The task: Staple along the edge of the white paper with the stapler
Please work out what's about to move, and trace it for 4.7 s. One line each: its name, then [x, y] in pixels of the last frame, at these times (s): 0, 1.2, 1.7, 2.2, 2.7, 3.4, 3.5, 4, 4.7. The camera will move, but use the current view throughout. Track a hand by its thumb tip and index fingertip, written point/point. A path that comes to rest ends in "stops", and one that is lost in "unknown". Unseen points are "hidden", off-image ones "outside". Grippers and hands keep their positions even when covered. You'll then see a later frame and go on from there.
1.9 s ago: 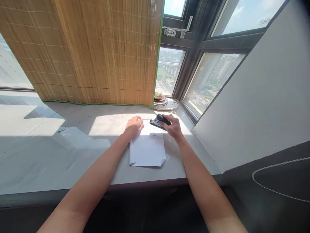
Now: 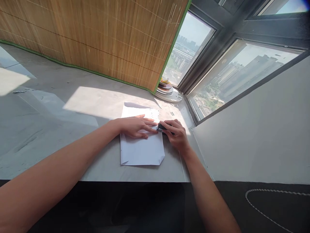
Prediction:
black stapler with orange button: [164, 127] [163, 128] [171, 127] [159, 120] [165, 139] [162, 139] [149, 137] [109, 127] [105, 128]
white paper: [141, 137] [141, 137] [141, 137] [141, 137] [162, 149] [157, 144] [144, 142] [103, 134] [101, 136]
left hand: [148, 137]/[158, 136] [147, 137]/[157, 137] [147, 137]/[158, 134] [139, 99]/[136, 108] [112, 81]/[105, 96] [66, 65]/[77, 89] [49, 63]/[69, 87] outside/[36, 83] [13, 57]/[46, 83]
right hand: [164, 129]/[158, 122] [162, 129]/[153, 123] [170, 129]/[168, 117] [158, 124]/[162, 107] [165, 144]/[166, 126] [154, 115]/[158, 108] [143, 112]/[149, 105] [103, 99]/[114, 91] [150, 113]/[152, 117]

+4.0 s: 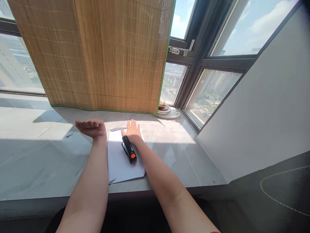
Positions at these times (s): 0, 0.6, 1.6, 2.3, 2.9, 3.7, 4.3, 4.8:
black stapler with orange button: [129, 149] [127, 150] [127, 150] [127, 150] [127, 150] [138, 147] [156, 153] [156, 159]
white paper: [126, 155] [126, 156] [126, 156] [126, 156] [126, 156] [135, 154] [152, 156] [152, 156]
left hand: [67, 121]/[87, 128] [79, 117]/[90, 126] [85, 116]/[94, 129] [90, 150]/[90, 150] [89, 151]/[91, 150] [90, 151]/[90, 150] [141, 159]/[144, 152] [137, 157]/[141, 154]
right hand: [121, 128]/[127, 120] [157, 131]/[160, 134] [168, 138]/[175, 141] [156, 143]/[167, 148] [158, 149]/[158, 152] [142, 153]/[143, 151] [160, 158]/[159, 151] [175, 152]/[168, 154]

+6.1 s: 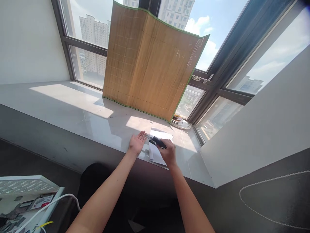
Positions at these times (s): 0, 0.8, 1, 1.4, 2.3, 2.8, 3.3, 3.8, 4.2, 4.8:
black stapler with orange button: [158, 142] [163, 143] [162, 144] [165, 147] [165, 147] [165, 147] [165, 147] [165, 147] [165, 147] [164, 145]
short strip of staples: hidden [137, 138] [138, 139] [153, 138] [182, 136] hidden hidden hidden hidden hidden
left hand: [134, 134]/[142, 130] [134, 134]/[141, 130] [136, 134]/[142, 131] [147, 133]/[158, 136] [140, 139]/[138, 136] [151, 124]/[152, 124] [150, 127]/[150, 127] [150, 132]/[150, 133] [154, 134]/[157, 135] [154, 140]/[156, 140]
right hand: [157, 144]/[157, 141] [162, 143]/[163, 140] [160, 144]/[162, 143] [152, 143]/[150, 141] [183, 135]/[182, 135] [180, 143]/[177, 143] [180, 143]/[178, 143] [181, 142]/[179, 142] [171, 149]/[166, 143] [163, 150]/[163, 140]

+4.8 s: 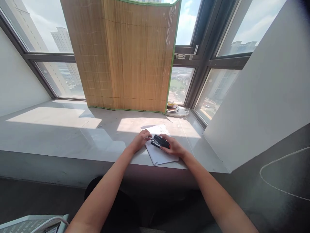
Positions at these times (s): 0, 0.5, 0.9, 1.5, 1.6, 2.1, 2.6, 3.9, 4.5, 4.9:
black stapler with orange button: [160, 142] [161, 141] [161, 141] [169, 139] [165, 142] [166, 137] [183, 137] [174, 133] [173, 134] [173, 135]
left hand: [150, 138]/[152, 138] [151, 138]/[153, 139] [151, 138]/[153, 139] [154, 142]/[155, 140] [156, 144]/[155, 138] [155, 140]/[155, 137] [161, 141]/[162, 135] [171, 143]/[173, 134] stops
right hand: [161, 147]/[158, 137] [162, 146]/[158, 137] [162, 146]/[159, 137] [169, 138]/[166, 134] [166, 141]/[163, 137] [169, 138]/[167, 132] [185, 138]/[182, 133] [171, 134]/[166, 130] [170, 134]/[166, 132] [169, 135]/[166, 135]

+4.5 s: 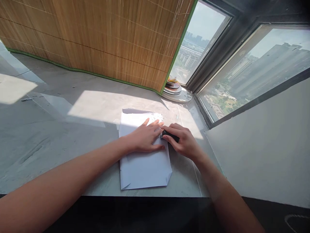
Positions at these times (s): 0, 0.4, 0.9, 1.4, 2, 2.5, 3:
black stapler with orange button: [170, 136] [169, 136] [171, 135] [177, 126] [154, 132] [180, 146] [150, 132]
white paper: [145, 151] [145, 151] [145, 151] [145, 151] [151, 153] [175, 158] [146, 144]
left hand: [164, 147]/[166, 132] [165, 148]/[168, 130] [165, 148]/[167, 128] [164, 149]/[166, 126] [125, 90]/[114, 104] [115, 85]/[107, 101] [63, 74]/[73, 94]
right hand: [165, 135]/[159, 130] [163, 137]/[159, 133] [167, 141]/[163, 131] [177, 129]/[179, 128] [156, 140]/[158, 139] [186, 125]/[183, 129] [144, 113]/[147, 105]

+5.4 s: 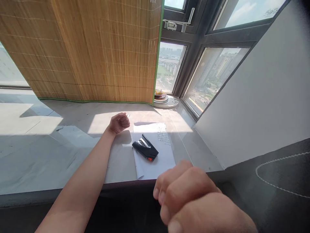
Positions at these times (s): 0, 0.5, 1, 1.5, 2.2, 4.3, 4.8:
black stapler with orange button: [145, 148] [141, 148] [145, 142] [149, 141] [178, 144] [151, 140] [151, 140]
left hand: [127, 113]/[118, 120] [143, 124]/[132, 127] [144, 125]/[132, 128] [144, 131]/[134, 133] [151, 132]/[153, 129] [143, 125]/[148, 124] [144, 125]/[148, 124]
right hand: [167, 209]/[153, 190] [144, 153]/[144, 145] [146, 147]/[147, 145] [151, 148]/[150, 140] [183, 144]/[178, 136] unknown

